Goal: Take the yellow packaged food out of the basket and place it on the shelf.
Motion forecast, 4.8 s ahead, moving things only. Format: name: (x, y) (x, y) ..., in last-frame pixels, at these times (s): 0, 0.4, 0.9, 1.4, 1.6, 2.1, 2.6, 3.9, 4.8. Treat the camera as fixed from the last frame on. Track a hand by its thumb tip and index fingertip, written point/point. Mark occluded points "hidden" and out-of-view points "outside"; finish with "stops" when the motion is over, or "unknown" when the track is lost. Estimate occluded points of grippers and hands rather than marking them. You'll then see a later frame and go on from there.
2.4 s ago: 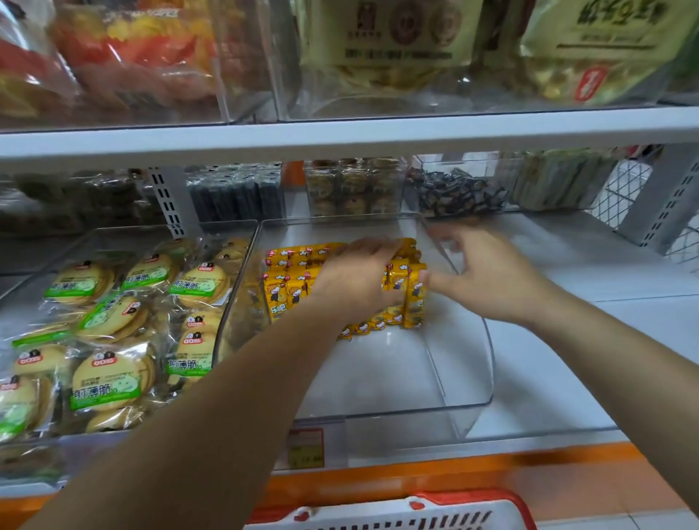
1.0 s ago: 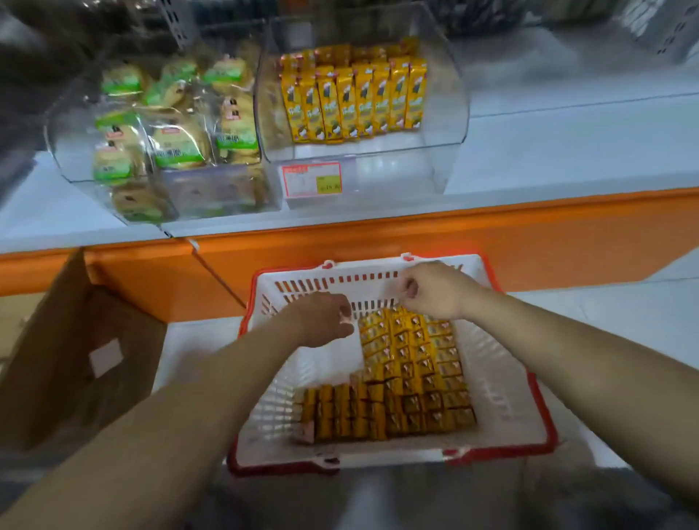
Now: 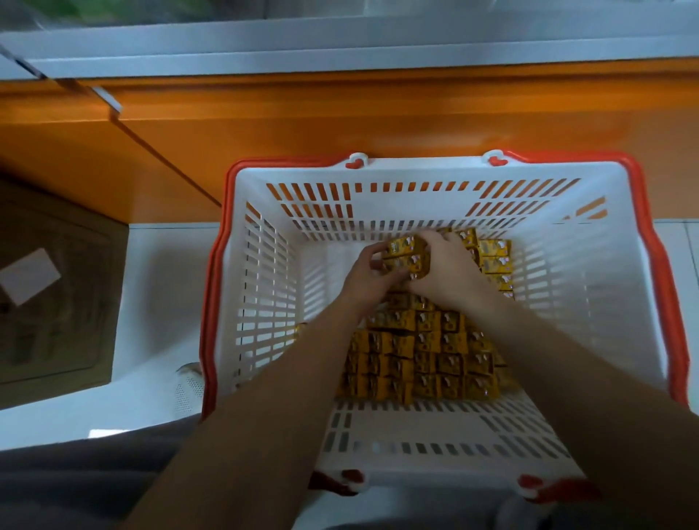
yellow snack pack: (405, 256) (402, 256) (412, 254) (467, 253) (474, 253) (488, 211) hidden hidden hidden
left hand: (406, 267)/(389, 245) (400, 267)/(389, 251) (389, 263)/(385, 252) (421, 307)/(415, 286) (419, 299)/(415, 278) (403, 215)/(395, 202) unknown
right hand: (403, 280)/(413, 230) (394, 279)/(404, 234) (407, 270)/(412, 228) (474, 265)/(484, 214) (477, 268)/(493, 216) (497, 255)/(562, 178) unknown

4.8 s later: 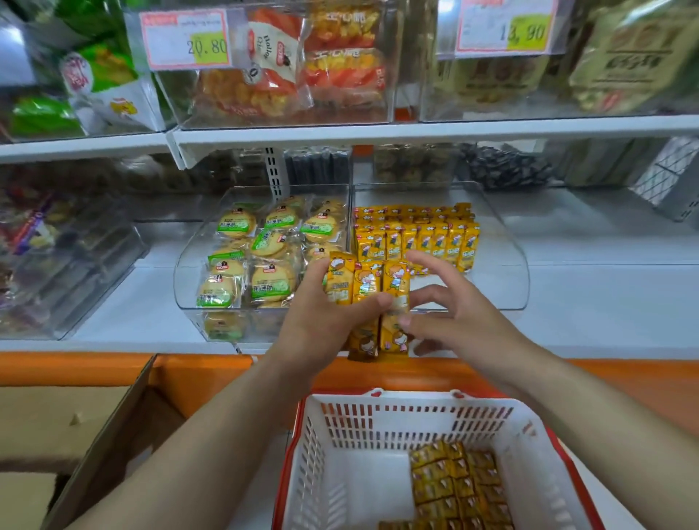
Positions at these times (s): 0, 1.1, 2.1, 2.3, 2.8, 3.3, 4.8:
yellow snack pack: (394, 307) (378, 259) stops
yellow snack pack: (366, 309) (330, 295) (395, 319) (400, 312) (407, 251) (395, 261) (397, 260)
yellow snack pack: (339, 288) (306, 273) (371, 305) (367, 304) (328, 279) (325, 276) (424, 263)
left hand: (388, 296)/(357, 269) (342, 277)/(319, 258) (392, 311)/(390, 283) (386, 306)/(385, 287) (343, 285)/(330, 265) (337, 282)/(319, 268) (387, 275)/(367, 239)
right hand: (393, 319)/(402, 250) (379, 262)/(379, 235) (400, 293)/(397, 269) (407, 289)/(407, 265) (411, 247)/(414, 226) (394, 250)/(403, 230) (427, 251)/(428, 228)

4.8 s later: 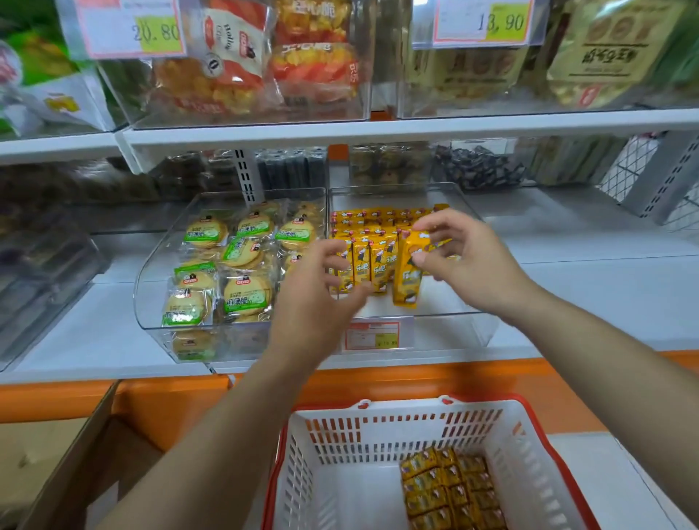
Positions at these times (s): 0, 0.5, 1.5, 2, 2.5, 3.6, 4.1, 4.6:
yellow snack pack: (410, 268) (395, 265) stops
yellow snack pack: hidden hidden hidden hidden hidden (422, 503) (423, 452) (497, 409)
yellow snack pack: hidden hidden hidden hidden hidden (406, 514) (403, 461) (462, 423)
yellow snack pack: hidden hidden hidden hidden hidden outside (380, 497) (440, 455)
yellow snack pack: hidden hidden hidden hidden hidden hidden (360, 505) (415, 476)
left hand: (371, 283)/(349, 245) (369, 319)/(333, 281) (395, 510)/(379, 486) outside outside/(406, 521) outside (379, 464)/(379, 469) (431, 382)/(427, 418)
right hand: (412, 255)/(412, 231) (394, 254)/(395, 239) (442, 482)/(441, 472) outside/(419, 520) (422, 505)/(417, 488) (402, 515)/(413, 476) (396, 454)/(401, 435) (461, 491)/(447, 386)

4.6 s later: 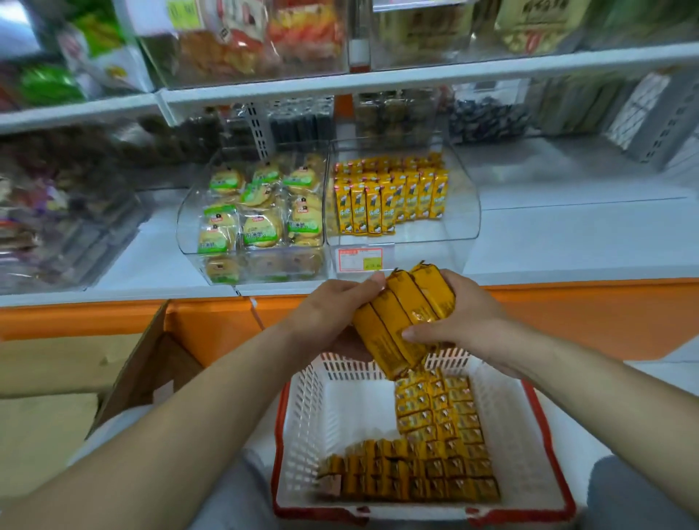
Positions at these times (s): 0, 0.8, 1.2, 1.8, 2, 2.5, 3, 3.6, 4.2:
yellow snack pack: (436, 293) (420, 274) (408, 280) (425, 262) (423, 255) (414, 194) (402, 209) stops
yellow snack pack: (413, 306) (394, 267) (377, 271) (359, 258) (357, 252) (338, 239) (348, 248) (372, 253) (392, 249)
yellow snack pack: (395, 327) (371, 277) (361, 288) (345, 261) (342, 255) (322, 239) (334, 246) (358, 256) (369, 258)
yellow snack pack: (377, 340) (347, 272) (342, 268) (326, 252) (324, 247) (306, 230) (319, 236) (341, 247) (347, 252)
left hand: (389, 274)/(391, 308) (370, 257)/(369, 254) (373, 241)/(363, 253) (366, 244)/(351, 239) (362, 238)/(347, 228) (343, 226)/(323, 212) (354, 235)/(335, 219) (380, 235)/(367, 235) (381, 237)/(375, 232)
right hand: (403, 341)/(408, 286) (394, 278)/(388, 259) (387, 280)/(378, 266) (420, 243)/(397, 253) (417, 238)/(400, 241) (412, 200)/(423, 177) (405, 206)/(410, 189) (375, 264)/(375, 226) (391, 259)/(392, 222)

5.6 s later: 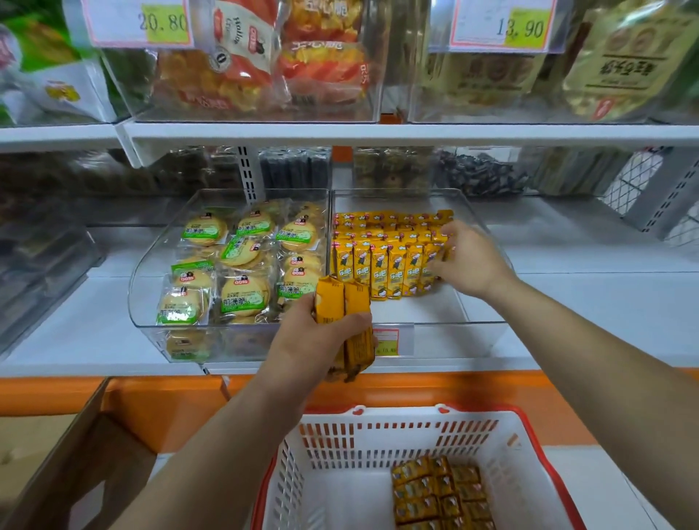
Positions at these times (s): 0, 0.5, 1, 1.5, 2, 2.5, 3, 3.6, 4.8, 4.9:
yellow snack pack: (358, 327) (420, 358) (437, 352) (423, 375) (435, 365) (457, 255) (454, 263) (467, 265) stops
yellow snack pack: (331, 317) (385, 352) (381, 355) (353, 333) (349, 331) (365, 331) (373, 332) (416, 351) (479, 322) (494, 289)
left hand: (365, 311)/(353, 300) (419, 361)/(416, 338) (416, 359)/(406, 348) (396, 325)/(380, 330) (382, 321)/(378, 317) (387, 323)/(383, 310) (393, 329)/(384, 304) (449, 361)/(418, 326) (462, 310)/(453, 292) (452, 288)/(444, 272)
right hand: (432, 265)/(441, 232) (429, 334)/(422, 301) (449, 319)/(445, 301) (419, 367)/(425, 368) (429, 372)/(422, 318) (459, 254)/(457, 226) (455, 259)/(448, 234) (452, 318)/(440, 292) (484, 308)/(487, 276) (504, 283)/(519, 256)

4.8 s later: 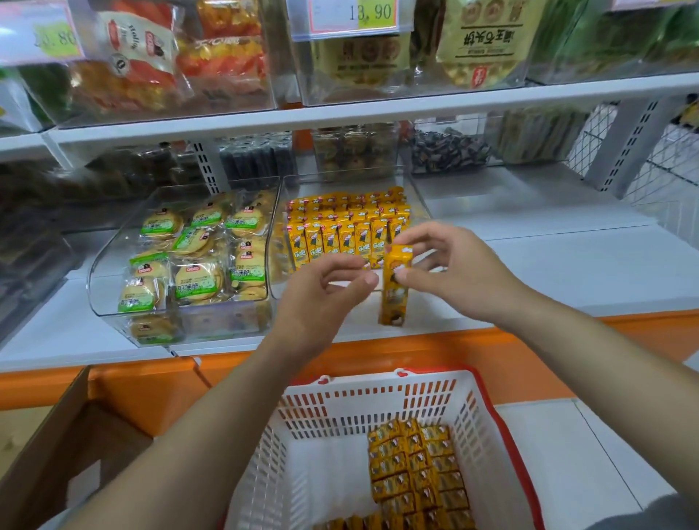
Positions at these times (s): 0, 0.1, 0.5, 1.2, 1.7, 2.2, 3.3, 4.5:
yellow snack pack: (395, 285) (411, 254) (423, 239) (401, 229) (403, 240) stops
yellow snack pack: hidden hidden hidden hidden hidden hidden (409, 429) (392, 415)
left hand: (373, 275)/(367, 260) (373, 257)/(367, 243) (406, 238)/(394, 205) (389, 231)/(385, 213) (405, 237)/(404, 215) (407, 253)/(403, 243) (388, 452)/(372, 428) (396, 441)/(379, 399)
right hand: (392, 271)/(393, 242) (415, 247)/(422, 221) (423, 234)/(421, 211) (404, 220)/(402, 210) (410, 270)/(420, 204) (430, 263)/(431, 229) (404, 438)/(418, 424) (393, 434)/(396, 419)

